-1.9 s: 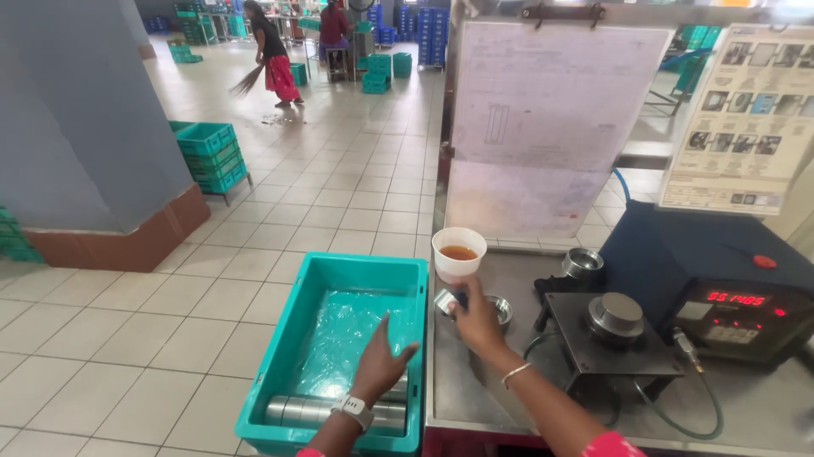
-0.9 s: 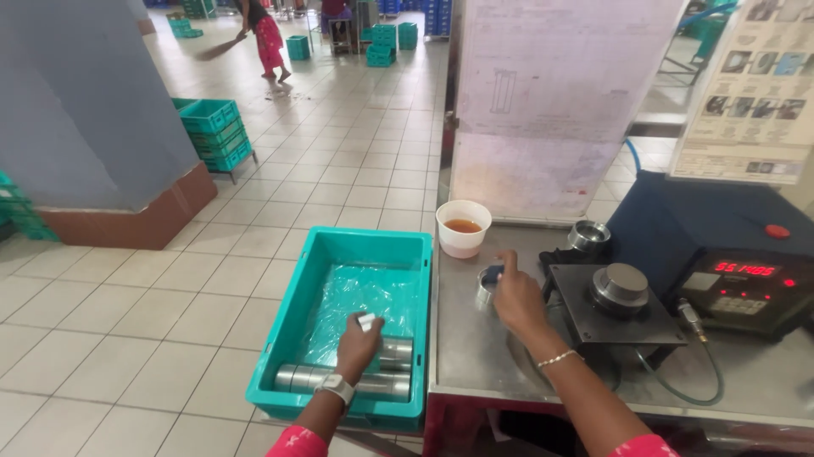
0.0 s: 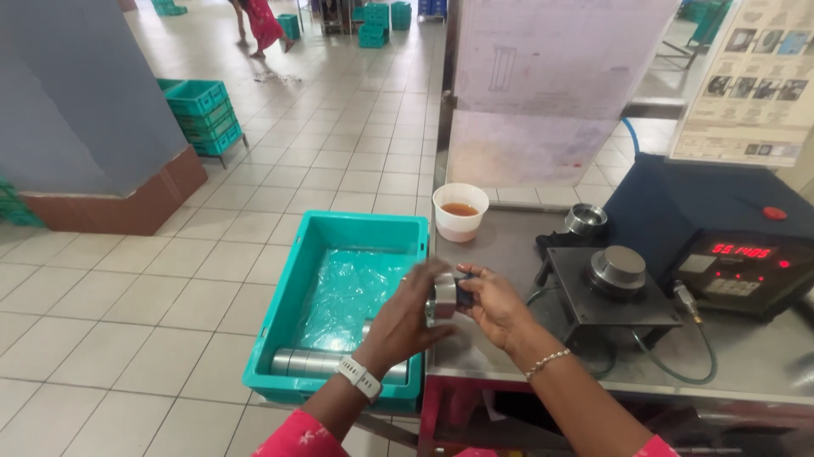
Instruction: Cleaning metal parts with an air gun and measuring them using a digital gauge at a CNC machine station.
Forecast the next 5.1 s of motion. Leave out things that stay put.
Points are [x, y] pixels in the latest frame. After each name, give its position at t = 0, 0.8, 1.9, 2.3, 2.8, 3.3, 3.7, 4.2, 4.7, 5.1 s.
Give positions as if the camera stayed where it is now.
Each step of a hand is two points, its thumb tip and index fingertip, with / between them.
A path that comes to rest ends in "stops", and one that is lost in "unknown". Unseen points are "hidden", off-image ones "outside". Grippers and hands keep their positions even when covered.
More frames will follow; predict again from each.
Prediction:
shiny metal ring: [443, 297] [357, 330] hidden hidden hidden hidden hidden hidden hidden hidden
small dark hand gauge: [464, 293] [441, 352] hidden hidden hidden hidden hidden hidden hidden hidden
left hand: [453, 317]/[435, 265] [369, 322]/[346, 319] unknown
right hand: [463, 283]/[458, 271] [440, 377]/[442, 337] unknown

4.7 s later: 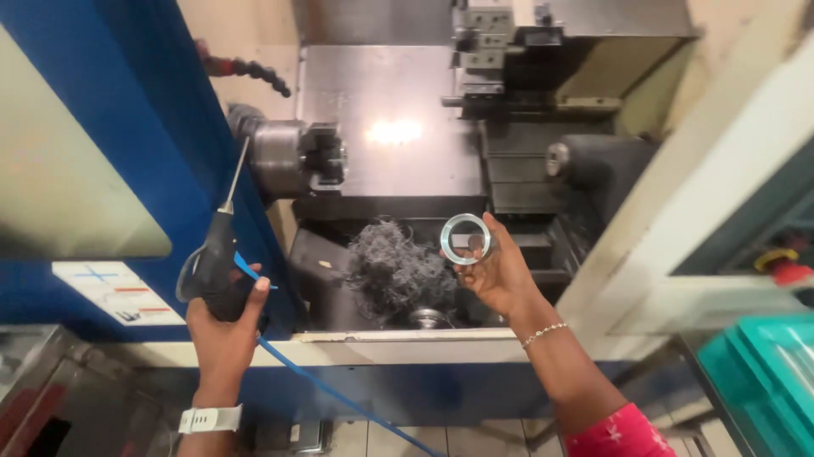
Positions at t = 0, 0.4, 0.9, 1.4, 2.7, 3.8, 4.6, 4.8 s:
black air gun with blue hose: [216, 264] [201, 274] [207, 269] [201, 272] [347, 186] [334, 194] [207, 199] [209, 206]
blue sliding machine door: [114, 178] [84, 134] stops
shiny metal ring: [466, 239] [428, 187] [362, 148] [343, 128] [416, 223] [353, 165] [340, 172] [340, 172]
left hand: [266, 285]/[253, 275] [241, 270]/[212, 266] [242, 267]/[194, 255] [243, 274]/[198, 261] [341, 198]/[338, 196] [336, 213]/[323, 205] [241, 239]/[220, 215] [242, 241]/[221, 220]
right hand: [491, 215]/[487, 257] [442, 166]/[435, 191] [364, 124]/[353, 145] [346, 104]/[331, 126] [417, 208]/[409, 218] [356, 144]/[353, 161] [341, 161]/[339, 167] [339, 161]/[338, 166]

